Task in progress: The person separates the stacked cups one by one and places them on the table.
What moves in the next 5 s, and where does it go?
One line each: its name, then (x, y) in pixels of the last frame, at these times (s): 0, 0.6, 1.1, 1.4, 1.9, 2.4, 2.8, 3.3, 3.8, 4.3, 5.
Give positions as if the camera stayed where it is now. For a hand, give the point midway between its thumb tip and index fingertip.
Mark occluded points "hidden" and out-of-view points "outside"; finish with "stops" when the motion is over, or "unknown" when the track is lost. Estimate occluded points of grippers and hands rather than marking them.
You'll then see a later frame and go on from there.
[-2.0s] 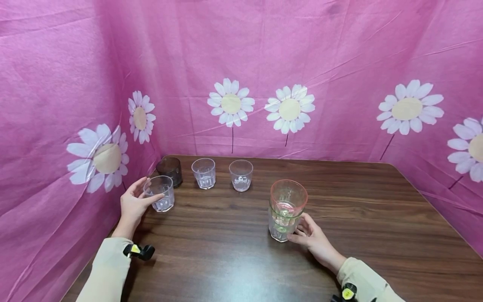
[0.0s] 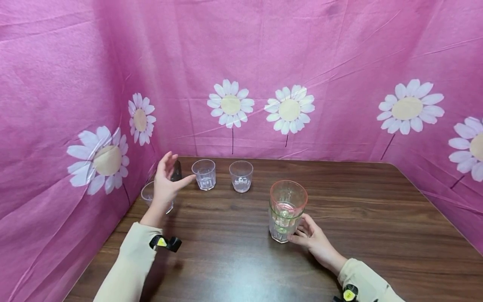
pink plastic cup: (288, 199) (288, 199) (288, 199) (288, 199) (288, 199) (288, 199) (289, 199) (287, 198) (289, 195) (288, 191) (274, 179)
left hand: (184, 166) (231, 166) (270, 181) (286, 190) (290, 195) (291, 195) (292, 195) (291, 194) (293, 189) (290, 184) (272, 168)

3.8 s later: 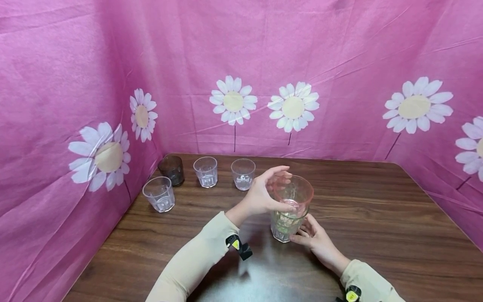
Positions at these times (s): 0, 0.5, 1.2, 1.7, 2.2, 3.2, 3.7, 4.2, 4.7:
pink plastic cup: (292, 195) (291, 190) (277, 178) (257, 176) (246, 181) (226, 192) (216, 194) (205, 195) (202, 197)
left hand: (297, 189) (294, 183) (275, 168) (255, 165) (245, 172) (227, 184) (216, 187) (205, 189) (201, 191)

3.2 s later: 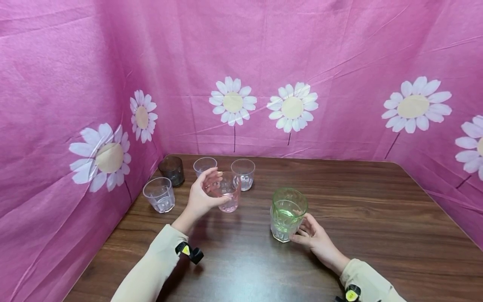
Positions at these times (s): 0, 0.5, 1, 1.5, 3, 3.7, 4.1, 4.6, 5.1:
pink plastic cup: (226, 191) (215, 193) (204, 195) stops
left hand: (227, 184) (216, 187) (205, 189) (201, 191) (216, 177) (260, 188) (280, 198) (286, 200) (287, 201)

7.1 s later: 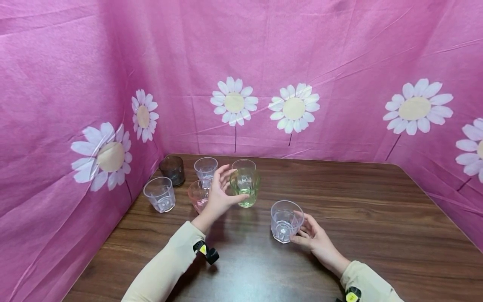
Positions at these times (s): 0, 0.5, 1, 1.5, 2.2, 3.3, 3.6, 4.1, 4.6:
green plastic cup: (244, 188) (246, 195) (245, 200) stops
clear plastic cup: (286, 221) (286, 221) (286, 221) (286, 221) (288, 221) (286, 187) (285, 179) (280, 176) hidden
left hand: (243, 182) (245, 189) (245, 195) (244, 195) (234, 185) (218, 194) (223, 198) (235, 208) unknown
right hand: (298, 229) (298, 228) (298, 228) (298, 228) (301, 229) (296, 195) (295, 186) (291, 181) unknown

